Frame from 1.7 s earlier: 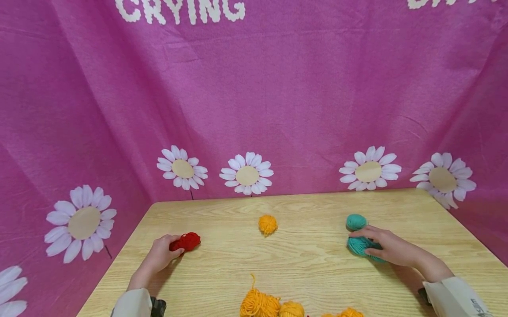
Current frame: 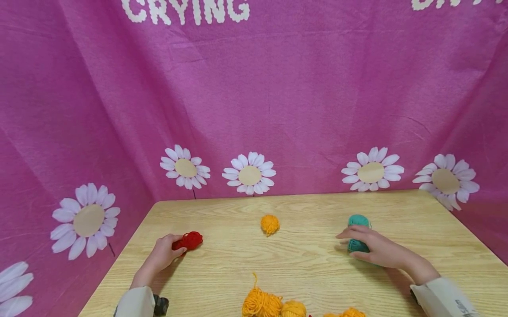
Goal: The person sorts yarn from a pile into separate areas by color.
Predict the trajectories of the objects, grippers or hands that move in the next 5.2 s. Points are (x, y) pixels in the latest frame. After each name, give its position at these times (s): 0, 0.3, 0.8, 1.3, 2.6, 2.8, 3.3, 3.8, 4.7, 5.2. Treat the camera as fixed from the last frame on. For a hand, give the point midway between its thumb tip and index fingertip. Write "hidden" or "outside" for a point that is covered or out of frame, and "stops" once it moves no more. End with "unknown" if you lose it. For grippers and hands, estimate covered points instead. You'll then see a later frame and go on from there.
right hand: (342, 243) (335, 245) (330, 248) (325, 251) (306, 263) (305, 263) (297, 266) (288, 276) (280, 290) (283, 297)

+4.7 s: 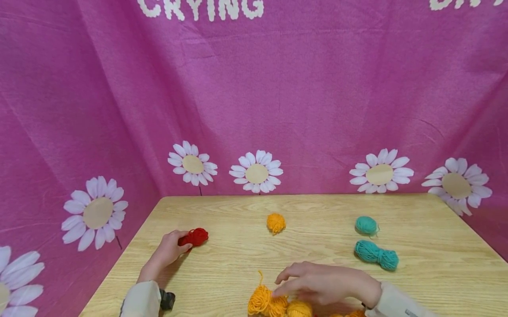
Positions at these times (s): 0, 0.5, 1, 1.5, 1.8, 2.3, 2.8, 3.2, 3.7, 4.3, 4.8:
small yellow-orange yarn ball: (299, 310) (299, 310) (299, 310) (299, 313) (301, 312) (300, 312) (300, 309) (302, 306) (302, 299) (299, 286) (298, 274)
right hand: (287, 289) (290, 296) (292, 299) (295, 306) (295, 309) (295, 311) (296, 307) (297, 302) (298, 297) (296, 284) (295, 272)

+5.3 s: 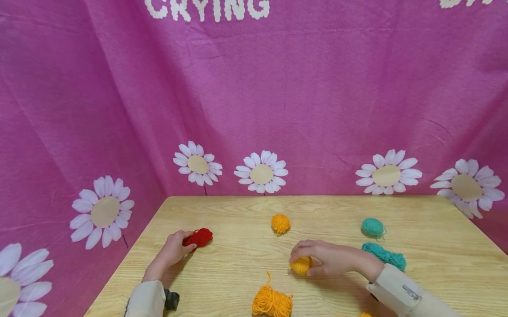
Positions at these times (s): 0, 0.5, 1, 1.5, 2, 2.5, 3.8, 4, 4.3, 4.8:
small yellow-orange yarn ball: (301, 265) (299, 258) (298, 252) (297, 244) (295, 240) stops
left hand: (201, 236) (201, 236) (201, 236) (201, 236) (201, 237) (201, 237) (206, 231) (206, 229) (213, 227) (228, 235)
right hand: (299, 264) (297, 258) (295, 251) (294, 243) (293, 238) stops

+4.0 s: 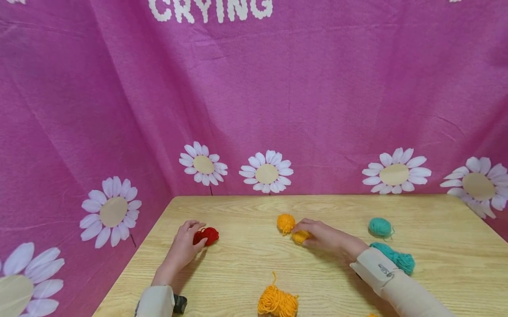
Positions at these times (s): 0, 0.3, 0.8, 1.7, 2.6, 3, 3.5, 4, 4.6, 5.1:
orange yarn skein with loose end: (278, 303) (278, 303) (278, 303) (278, 303) (278, 303) (281, 306) (282, 307) (282, 297) (282, 272) (281, 258)
left hand: (212, 228) (219, 227) (233, 234) (263, 257) (290, 300) (290, 302) (290, 302) (291, 290) (288, 265) (287, 253)

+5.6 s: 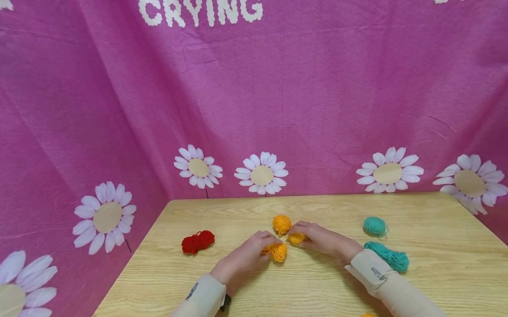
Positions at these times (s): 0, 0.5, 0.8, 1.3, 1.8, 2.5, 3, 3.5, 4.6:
right hand: (294, 236) (294, 237) (294, 237) (293, 236) (300, 238) (308, 254) (320, 270) (336, 285) outside

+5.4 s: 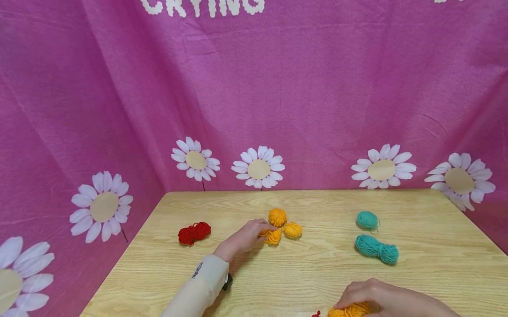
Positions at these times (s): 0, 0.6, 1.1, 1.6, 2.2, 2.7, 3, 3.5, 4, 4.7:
thick orange yarn skein: (350, 311) (346, 307) (340, 302) (330, 293) (320, 278) (311, 265) (308, 259) (306, 255) (304, 249) (304, 246)
right hand: (343, 311) (342, 303) (336, 293) (327, 282) (317, 269) (308, 256) (305, 251) (303, 247) (301, 241) (300, 239)

